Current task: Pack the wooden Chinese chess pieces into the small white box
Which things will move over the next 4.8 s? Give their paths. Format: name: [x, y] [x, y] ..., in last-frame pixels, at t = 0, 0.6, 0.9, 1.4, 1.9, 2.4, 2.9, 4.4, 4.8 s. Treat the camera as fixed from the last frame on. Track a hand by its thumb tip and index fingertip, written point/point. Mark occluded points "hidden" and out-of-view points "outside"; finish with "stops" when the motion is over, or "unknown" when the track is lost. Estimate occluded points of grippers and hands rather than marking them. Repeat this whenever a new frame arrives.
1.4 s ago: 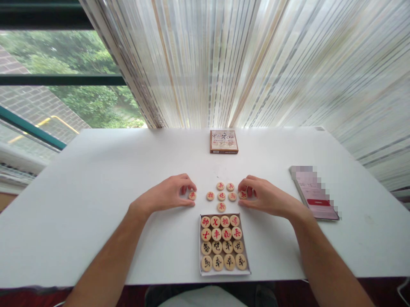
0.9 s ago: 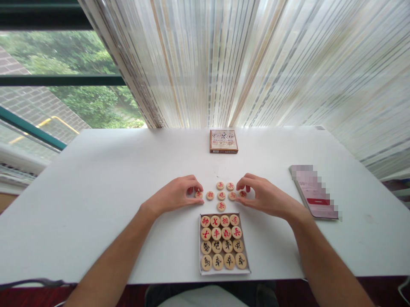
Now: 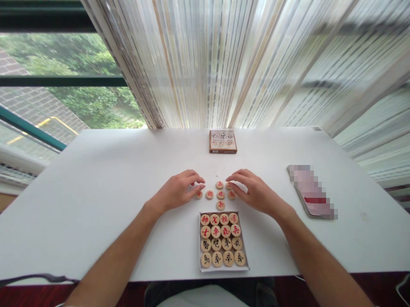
round wooden chess piece with red character: [199, 195] [199, 195] [199, 195] [199, 195] [201, 194] [209, 194] stops
round wooden chess piece with red character: [209, 194] [209, 194] [210, 190] [215, 190] [226, 180] [224, 180] hidden [221, 180] [223, 188]
left hand: [203, 188]/[205, 185] [212, 199]/[213, 193] [211, 194]/[213, 187] [216, 198]/[219, 187] [204, 197]/[206, 194] [212, 198]/[214, 189] [224, 182]/[222, 177] [221, 187]/[220, 177] [223, 195]/[225, 187]
right hand: [232, 185]/[226, 183] [227, 191]/[220, 188] [226, 188]/[222, 187] [219, 194]/[221, 191] [230, 182]/[226, 178] [226, 187]/[224, 177] [223, 187]/[221, 177] [225, 187]/[220, 176] [220, 190]/[221, 185]

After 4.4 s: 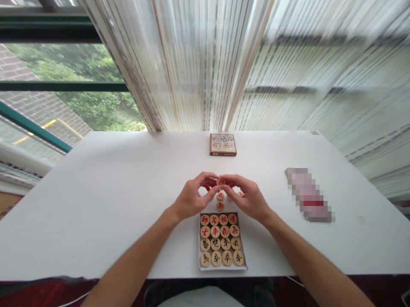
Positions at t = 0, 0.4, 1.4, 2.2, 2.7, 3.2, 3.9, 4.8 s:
left hand: [220, 188]/[219, 179] [222, 197]/[224, 189] [220, 189]/[219, 178] [223, 190]/[218, 186] [218, 184]/[218, 185] [220, 188]/[220, 179] [222, 196]/[223, 186] [220, 191]/[220, 180]
right hand: [224, 188]/[219, 178] [219, 191]/[220, 187] [223, 189]/[220, 179] [220, 194]/[217, 187] [221, 193]/[219, 185] [222, 190]/[219, 181] [220, 190]/[223, 186] [223, 188]/[221, 179]

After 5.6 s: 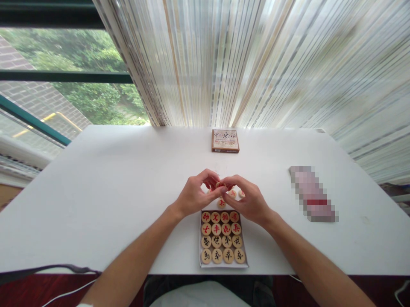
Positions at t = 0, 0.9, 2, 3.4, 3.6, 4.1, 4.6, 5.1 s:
round wooden chess piece with red character: [220, 185] [224, 183] [230, 175] [214, 240] [209, 249] [206, 243] stops
left hand: [226, 189]/[220, 184] [218, 182]/[221, 180] [214, 193]/[213, 185] [212, 202]/[197, 201] [211, 215]/[195, 207] stops
right hand: [224, 192]/[221, 185] [224, 190]/[222, 182] [230, 182]/[233, 172] [218, 247]/[214, 247] [211, 249]/[211, 250] [208, 242]/[209, 250] [214, 245]/[212, 249] [212, 247]/[209, 250]

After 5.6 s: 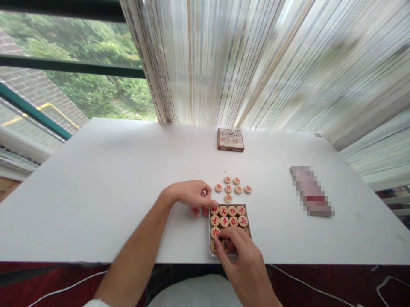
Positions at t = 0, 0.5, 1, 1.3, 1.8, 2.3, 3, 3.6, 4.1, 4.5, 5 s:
left hand: [221, 210]/[204, 203] [220, 179]/[216, 178] [221, 191]/[222, 184] [221, 191]/[221, 185] [222, 192]/[223, 185] [227, 198]/[225, 187] [221, 192]/[222, 185] stops
right hand: [220, 239]/[219, 240] [255, 192]/[254, 190] [245, 193]/[243, 187] [243, 192]/[241, 188] [244, 193]/[242, 188] [250, 193]/[246, 189] stops

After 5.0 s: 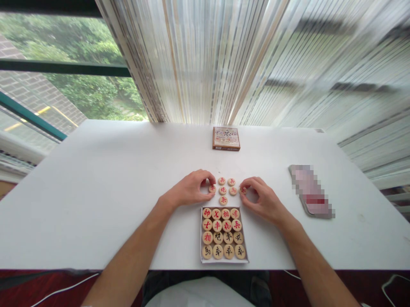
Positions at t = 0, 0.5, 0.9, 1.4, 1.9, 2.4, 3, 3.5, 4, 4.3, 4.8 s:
left hand: [213, 193]/[216, 187] [213, 193]/[216, 186] [213, 192]/[216, 187] [213, 193]/[216, 187] [214, 194]/[216, 186] [216, 195]/[217, 185] [216, 195]/[217, 188] [216, 195]/[218, 188] [218, 192]/[219, 183] [223, 193]/[226, 187] [224, 193]/[226, 188]

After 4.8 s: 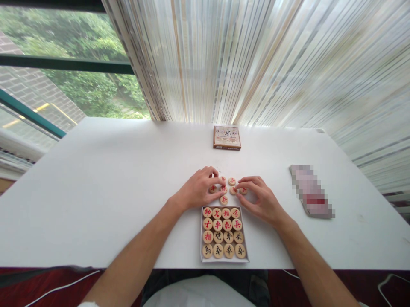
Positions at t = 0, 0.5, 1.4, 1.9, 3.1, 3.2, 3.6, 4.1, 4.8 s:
round wooden chess piece with red character: [224, 189] [224, 189] [221, 190] [220, 184] [229, 190] [234, 187] [242, 183] [260, 198] [258, 210]
left hand: [225, 193]/[227, 187] [225, 193]/[227, 188] [222, 193]/[225, 188] [220, 188]/[223, 182] [228, 194]/[233, 188] [228, 192]/[232, 186] [222, 185]/[223, 184] [218, 237]/[220, 208] [206, 231]/[211, 214]
right hand: [239, 194]/[235, 189] [240, 193]/[235, 189] [241, 194]/[226, 201] [242, 196]/[226, 201] [237, 196]/[231, 191] [239, 194]/[232, 189] [243, 187]/[241, 182] [257, 204]/[259, 192] [255, 219]/[255, 205]

